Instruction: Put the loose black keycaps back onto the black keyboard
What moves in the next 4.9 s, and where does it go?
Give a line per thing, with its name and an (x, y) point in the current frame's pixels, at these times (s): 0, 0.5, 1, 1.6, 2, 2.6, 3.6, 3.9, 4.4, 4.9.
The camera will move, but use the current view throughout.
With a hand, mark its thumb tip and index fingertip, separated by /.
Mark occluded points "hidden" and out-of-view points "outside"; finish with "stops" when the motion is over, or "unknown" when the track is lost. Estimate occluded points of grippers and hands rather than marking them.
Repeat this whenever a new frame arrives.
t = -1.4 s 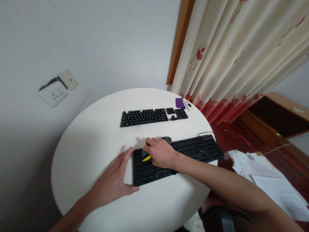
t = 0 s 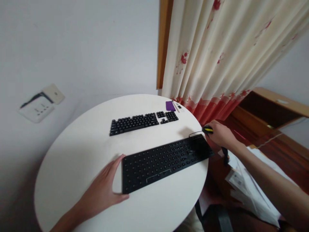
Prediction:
dark gray cloth pouch with yellow trim: (208, 130) (222, 145) (206, 143) (198, 146) (198, 144) (208, 162) (208, 165) (205, 166) stops
right hand: (209, 133)/(205, 131) (225, 149)/(220, 144) (210, 148)/(200, 142) (207, 150)/(195, 146) (206, 148)/(195, 145) (216, 167)/(201, 156) (215, 170)/(203, 158) (211, 171)/(200, 158) (209, 171)/(200, 158) (209, 170)/(199, 158)

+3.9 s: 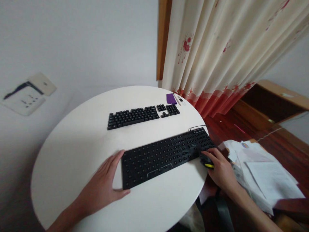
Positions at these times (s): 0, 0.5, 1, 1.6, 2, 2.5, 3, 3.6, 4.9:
dark gray cloth pouch with yellow trim: (207, 161) (208, 161) (207, 160) (224, 147) (218, 143) (226, 139) (221, 143) (232, 146) (195, 146)
right hand: (213, 166)/(202, 153) (211, 165)/(202, 153) (211, 165)/(201, 153) (227, 150)/(220, 141) (222, 146)/(214, 144) (228, 143)/(222, 140) (223, 145)/(213, 139) (232, 147)/(226, 144) (199, 149)/(190, 145)

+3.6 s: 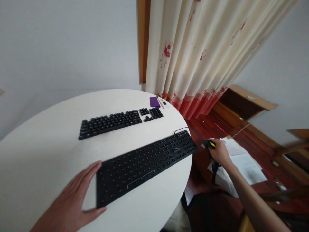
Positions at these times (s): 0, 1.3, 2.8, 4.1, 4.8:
dark gray cloth pouch with yellow trim: (210, 146) (177, 149) (202, 156) (213, 168) (128, 186)
left hand: (100, 199)/(99, 166) (100, 201)/(98, 166) (102, 200)/(100, 167) (98, 208)/(95, 168) (125, 197)/(116, 166)
right hand: (210, 147)/(206, 144) (181, 152)/(172, 149) (206, 160)/(198, 151) (206, 158)/(207, 155) (133, 156)/(128, 160)

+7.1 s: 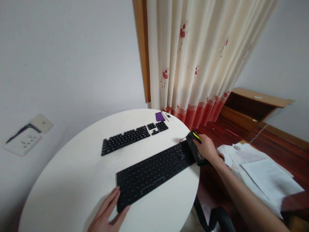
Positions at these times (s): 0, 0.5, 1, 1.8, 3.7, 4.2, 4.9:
dark gray cloth pouch with yellow trim: (196, 148) (213, 150) (203, 149) (184, 166) (153, 111) (153, 114) (152, 115)
right hand: (194, 140)/(194, 139) (212, 142)/(213, 141) (201, 141)/(202, 141) (180, 155)/(180, 153) (152, 107)/(154, 106) (153, 110)/(154, 109) (181, 128)/(180, 126)

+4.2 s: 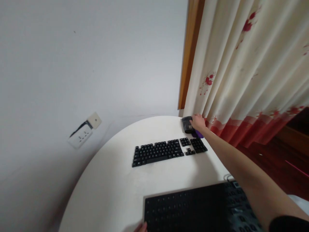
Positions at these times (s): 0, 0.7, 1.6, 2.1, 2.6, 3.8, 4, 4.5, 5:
black keyboard without keycaps: (203, 213) (209, 220) (188, 193) (192, 198) (199, 201) stops
right hand: (190, 121)/(191, 118) (238, 160)/(233, 155) (227, 175)/(227, 168) (223, 172)/(224, 164) (175, 167)/(171, 163) (178, 177)/(174, 177) (178, 177)/(174, 177) (178, 178)/(173, 178) (177, 180)/(172, 180)

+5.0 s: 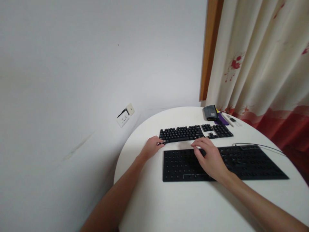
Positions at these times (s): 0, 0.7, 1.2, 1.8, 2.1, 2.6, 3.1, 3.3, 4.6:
small black keycap: (160, 142) (176, 158) (178, 161) (167, 173) (167, 174) (167, 173) (167, 171) (168, 172) (172, 175)
small black keycap: (164, 142) (179, 159) (182, 162) (182, 162) (181, 163) (178, 169) (177, 170) (177, 170) (179, 169)
left hand: (164, 145)/(165, 143) (181, 162)/(181, 160) (180, 164)/(181, 161) (167, 176)/(170, 174) (167, 179)/(170, 176) (166, 177)/(169, 174) (167, 175)/(168, 172) (167, 176)/(168, 171) (174, 182)/(176, 163)
right hand: (196, 148)/(191, 148) (181, 161)/(181, 158) (182, 165)/(184, 165) (183, 164)/(182, 163) (182, 166)/(182, 166) (180, 171)/(178, 171) (178, 172)/(177, 172) (178, 172)/(177, 172) (181, 171)/(180, 173)

